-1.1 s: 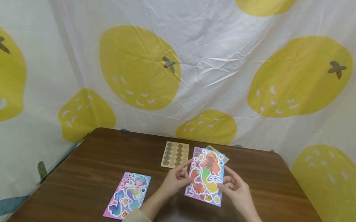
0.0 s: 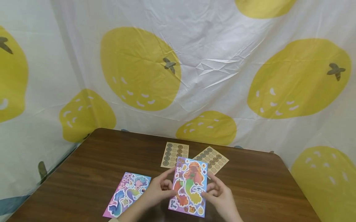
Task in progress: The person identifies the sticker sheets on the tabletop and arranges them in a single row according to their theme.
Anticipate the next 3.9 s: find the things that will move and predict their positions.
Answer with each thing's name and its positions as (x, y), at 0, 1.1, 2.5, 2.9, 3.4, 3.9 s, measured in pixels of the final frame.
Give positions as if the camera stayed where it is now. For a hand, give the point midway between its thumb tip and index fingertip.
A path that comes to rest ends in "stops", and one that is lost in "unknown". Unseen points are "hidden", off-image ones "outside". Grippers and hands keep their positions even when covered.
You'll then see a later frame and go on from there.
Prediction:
orange-haired mermaid sticker sheet: (189, 186) (174, 196) (167, 201) stops
left hand: (179, 175) (166, 183) (160, 188) stops
right hand: (205, 179) (191, 188) (183, 192) (182, 192) stops

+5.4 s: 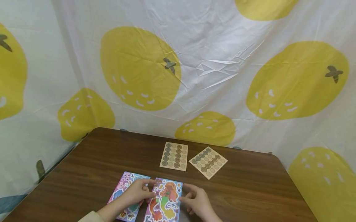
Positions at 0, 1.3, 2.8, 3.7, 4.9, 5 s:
left hand: (161, 184) (164, 166) (166, 154) stops
right hand: (183, 186) (190, 168) (187, 161) (185, 158) stops

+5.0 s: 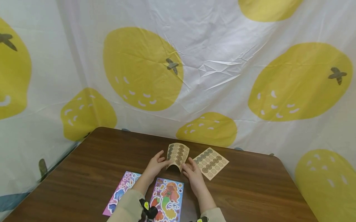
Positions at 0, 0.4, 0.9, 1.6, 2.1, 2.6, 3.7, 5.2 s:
tan sheet of round stickers: (177, 155) (178, 155) (180, 155) (180, 156) (181, 158) (184, 160) (191, 168) (207, 186)
left hand: (170, 153) (170, 154) (171, 155) (172, 156) (173, 157) (174, 159) (180, 164) (194, 177)
right hand: (188, 158) (188, 159) (188, 160) (189, 160) (191, 161) (194, 162) (203, 166) (221, 179)

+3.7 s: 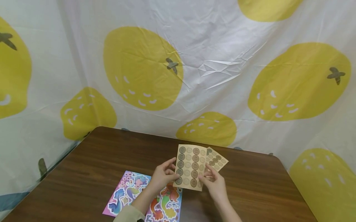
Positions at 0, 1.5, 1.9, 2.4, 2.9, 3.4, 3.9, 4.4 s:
tan sheet of round stickers: (190, 167) (206, 186) (211, 192) (215, 198) (215, 201) (215, 205) stops
left hand: (179, 163) (193, 176) (198, 182) (202, 187) (202, 190) (202, 195) stops
right hand: (203, 166) (220, 178) (225, 184) (228, 190) (229, 192) (228, 197) stops

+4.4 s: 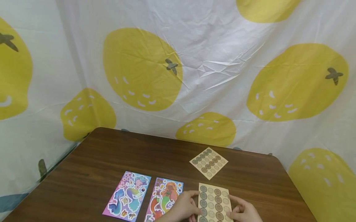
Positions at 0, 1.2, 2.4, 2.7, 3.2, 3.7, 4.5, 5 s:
left hand: (202, 197) (202, 199) (206, 190) (205, 179) (201, 164) (198, 156) (198, 153) (196, 153)
right hand: (226, 199) (225, 200) (230, 190) (231, 183) (231, 174) (230, 167) (227, 161) (224, 160)

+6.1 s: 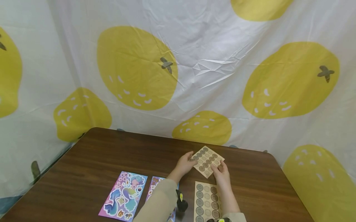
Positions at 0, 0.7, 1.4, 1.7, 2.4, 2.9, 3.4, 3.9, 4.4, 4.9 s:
tan sheet of round stickers: (206, 161) (207, 159) (206, 159) (205, 158) (204, 157) (206, 158) (210, 159) (212, 162) (214, 165) (217, 171)
left hand: (196, 153) (197, 154) (197, 154) (197, 155) (198, 155) (199, 156) (202, 157) (204, 157) (205, 159) (207, 162)
right hand: (217, 159) (217, 160) (217, 160) (216, 160) (213, 159) (216, 160) (219, 161) (222, 161) (225, 163) (230, 166)

